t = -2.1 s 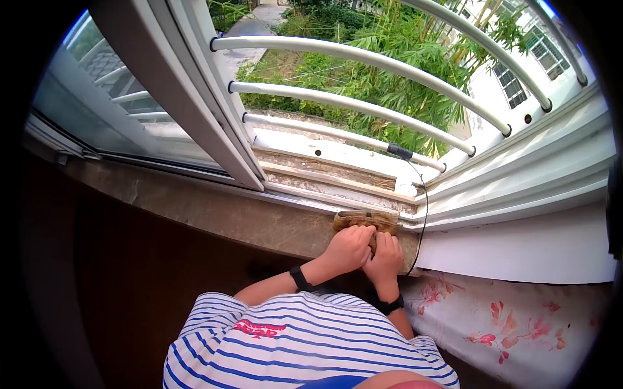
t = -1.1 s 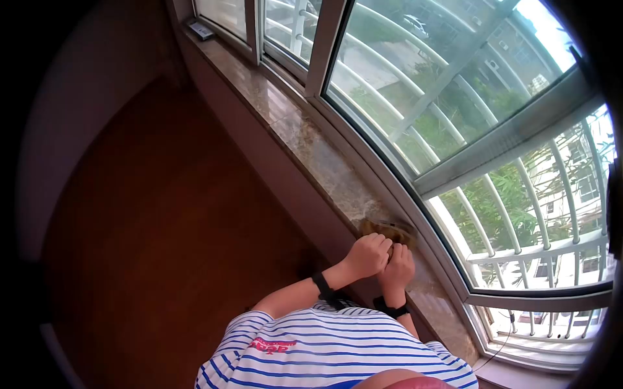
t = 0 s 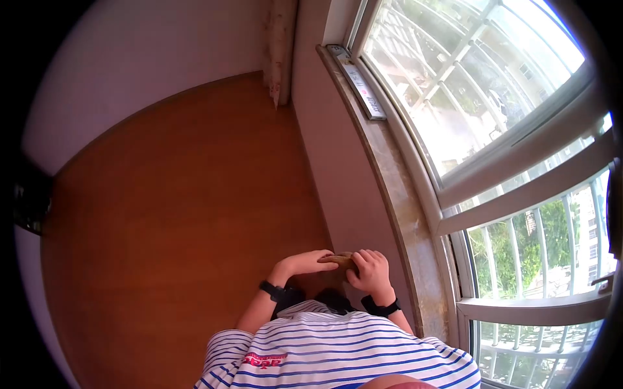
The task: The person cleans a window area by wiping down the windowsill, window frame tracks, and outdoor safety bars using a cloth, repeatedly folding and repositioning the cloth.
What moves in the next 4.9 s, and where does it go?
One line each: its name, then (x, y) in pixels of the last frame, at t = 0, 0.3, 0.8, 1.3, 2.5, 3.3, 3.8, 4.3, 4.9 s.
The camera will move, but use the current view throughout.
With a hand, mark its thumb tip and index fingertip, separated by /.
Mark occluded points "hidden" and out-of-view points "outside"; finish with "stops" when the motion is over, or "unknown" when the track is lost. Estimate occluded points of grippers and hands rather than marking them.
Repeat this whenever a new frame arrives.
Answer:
yellow-brown cleaning cloth: (341, 263) (322, 207) (302, 108) (303, 47) (329, 32) (327, 32) (327, 34) (317, 31) outside
long flat printed box: (359, 86) (359, 86) (359, 86) (352, 76) (368, 106) stops
left hand: (336, 268)/(334, 259) (317, 207)/(320, 214) (303, 100)/(300, 105) (305, 41)/(306, 47) (326, 39)/(329, 33) (322, 37)/(324, 32) (320, 38)/(327, 33) (305, 44)/(319, 37) outside
right hand: (351, 268)/(356, 261) (330, 211)/(332, 197) (348, 107)/(360, 90) (359, 89)/(360, 91) (316, 42)/(323, 27) (317, 39)/(322, 27) (316, 38)/(325, 32) (304, 27)/(323, 20) outside

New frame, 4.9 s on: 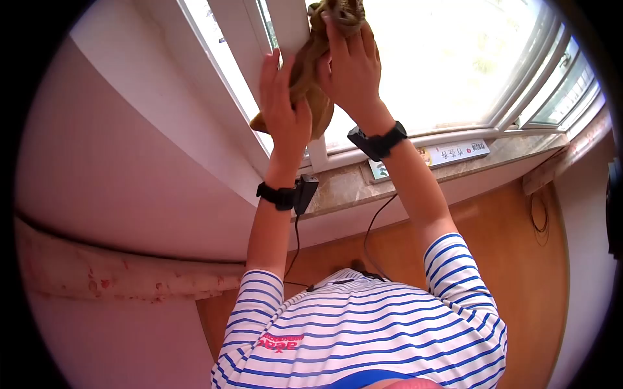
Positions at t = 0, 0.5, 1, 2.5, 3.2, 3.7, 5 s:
yellow-brown cleaning cloth: (313, 66) (330, 121) (349, 170) (531, 196) (531, 166) (541, 130) (522, 146)
left hand: (292, 93)/(293, 64) (314, 132)/(314, 106) (323, 198)/(328, 175) (537, 188)/(545, 187) (540, 161)/(548, 156) (531, 121)/(537, 116) (519, 144)/(519, 137)
right hand: (322, 51)/(324, 16) (338, 119)/(338, 103) (362, 171)/(360, 159) (522, 211)/(521, 208) (522, 181)/(523, 175) (544, 138)/(548, 135) (520, 144)/(521, 134)

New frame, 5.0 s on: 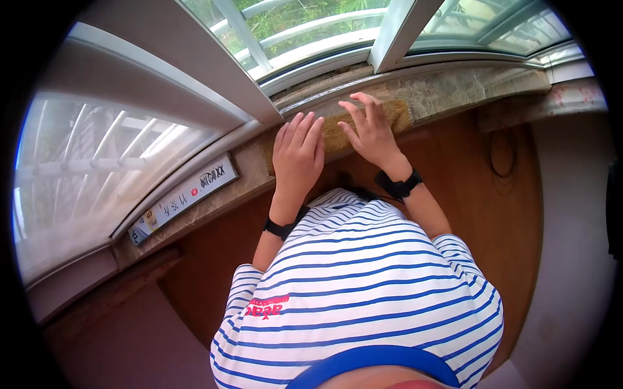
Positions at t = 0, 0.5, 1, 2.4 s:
yellow-brown cleaning cloth: (337, 134) (335, 133) (305, 167) (405, 125)
left hand: (318, 136)/(317, 119) (325, 143)/(319, 124) (282, 191)/(278, 178) (376, 134)/(374, 131)
right hand: (345, 122)/(345, 101) (328, 138)/(315, 118) (287, 182)/(274, 171) (395, 140)/(386, 125)

